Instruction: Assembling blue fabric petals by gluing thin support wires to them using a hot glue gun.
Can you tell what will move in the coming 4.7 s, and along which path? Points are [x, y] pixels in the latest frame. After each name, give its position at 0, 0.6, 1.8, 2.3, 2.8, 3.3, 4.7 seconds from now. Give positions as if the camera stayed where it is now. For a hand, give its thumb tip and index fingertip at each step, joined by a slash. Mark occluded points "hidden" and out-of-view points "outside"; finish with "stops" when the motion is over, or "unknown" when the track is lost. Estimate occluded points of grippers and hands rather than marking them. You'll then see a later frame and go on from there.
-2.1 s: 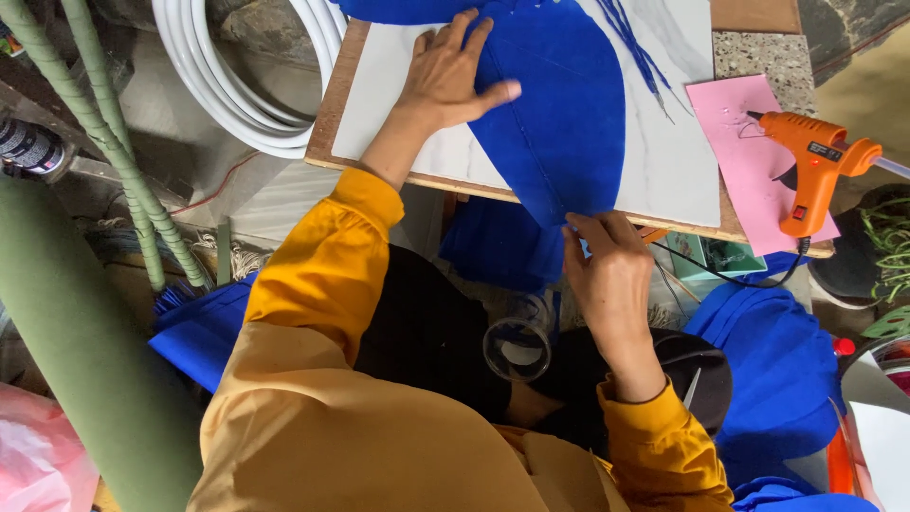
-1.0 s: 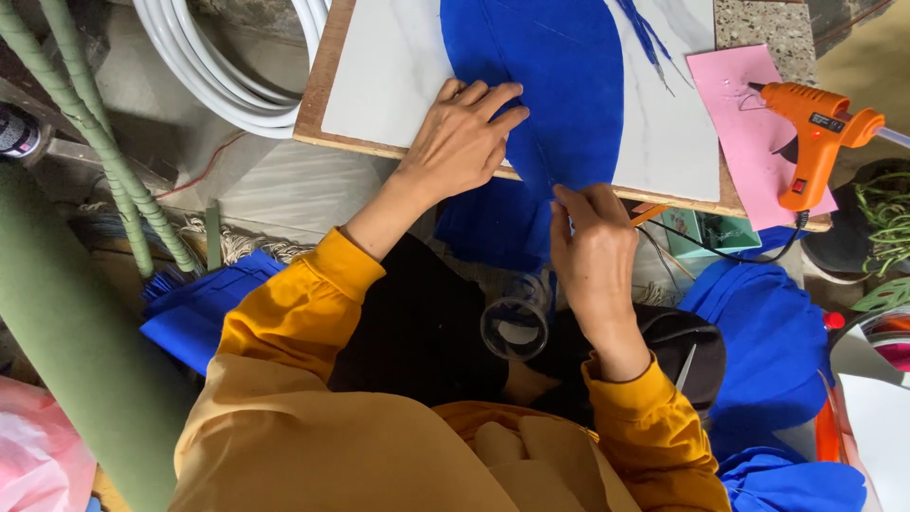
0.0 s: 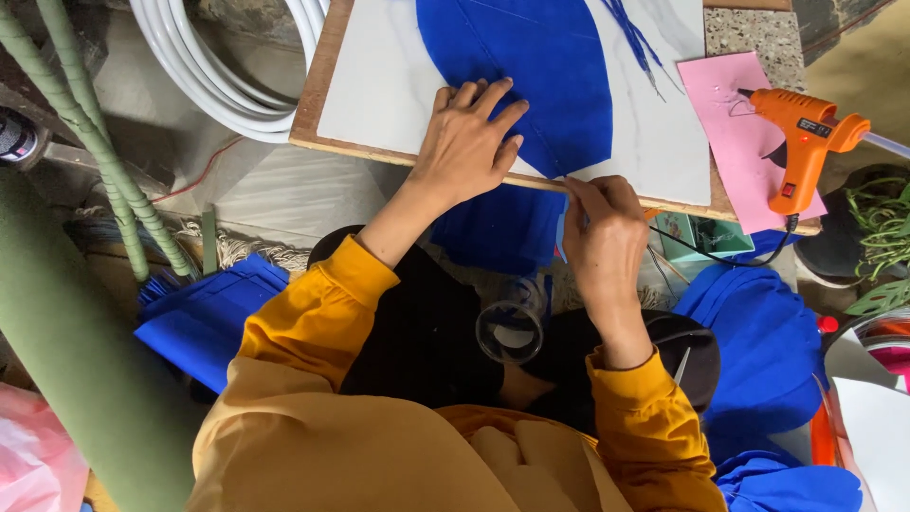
blue scalloped fabric petal: [523, 68] [534, 68] [529, 87] [533, 83] [523, 98] [523, 113] [523, 113]
thin blue-wrapped support wire: [500, 82] [509, 98] [508, 100] [524, 109] [506, 131] [512, 145] [512, 145]
left hand: [514, 138]/[518, 104] [468, 44]/[472, 10] [446, 40]/[445, 5] [460, 59]/[449, 36] [447, 71]/outside outside outside
right hand: [576, 199]/[569, 182] [574, 197]/[573, 178] [575, 205]/[566, 168] [648, 268]/[697, 225] [634, 332]/[668, 302] [630, 332]/[654, 307] [637, 61]/[646, 59]

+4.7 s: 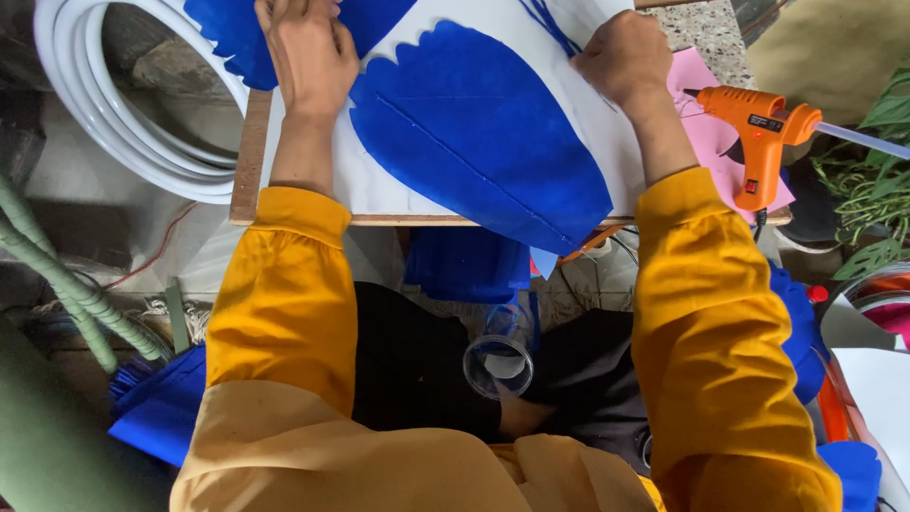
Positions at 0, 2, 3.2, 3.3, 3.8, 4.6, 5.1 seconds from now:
blue scalloped fabric petal: [306, 28] [296, 45] stops
thin blue-wrapped support wire: [472, 168] [478, 179] [461, 189] stops
thin blue-wrapped support wire: [566, 43] hidden [513, 146] [512, 145] [514, 146] [519, 162] [518, 160]
left hand: [327, 20]/[338, 11] [471, 150]/[463, 106] [471, 114]/[476, 80] [472, 114]/[476, 79] [473, 110]/[476, 67] [466, 107]/[480, 76] [466, 105]/[483, 75]
right hand: [585, 60]/[594, 57] [823, 327]/[816, 306] [563, 219]/[559, 204] [562, 220]/[558, 204] [559, 217]/[556, 205] [589, 251]/[584, 238] [567, 256]/[575, 241]

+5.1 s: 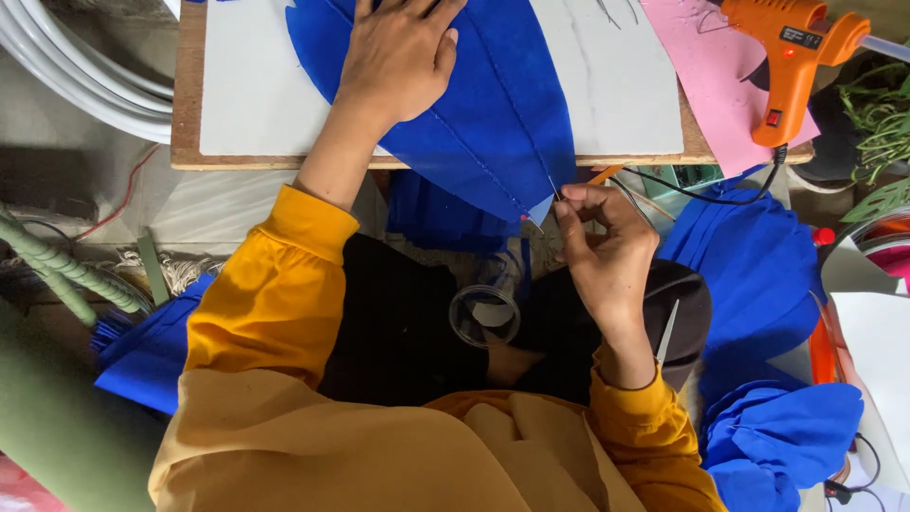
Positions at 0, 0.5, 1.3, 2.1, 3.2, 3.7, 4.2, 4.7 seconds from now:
blue scalloped fabric petal: [462, 82] [463, 84] [445, 86] [431, 96] stops
thin blue-wrapped support wire: [509, 97] [509, 98] [494, 104] [494, 104] [494, 104] [494, 104] [494, 104] [483, 108]
orange hot glue gun: [795, 46] [795, 46] [781, 47] outside outside outside outside outside
left hand: [445, 26]/outside [445, 27]/outside [459, 56]/[459, 4] [448, 64]/[449, 14] [443, 66]/[439, 17] [444, 63]/[441, 14] stops
right hand: [558, 207]/[567, 190] [559, 211]/[578, 187] [742, 102]/[785, 102] outside outside outside outside outside

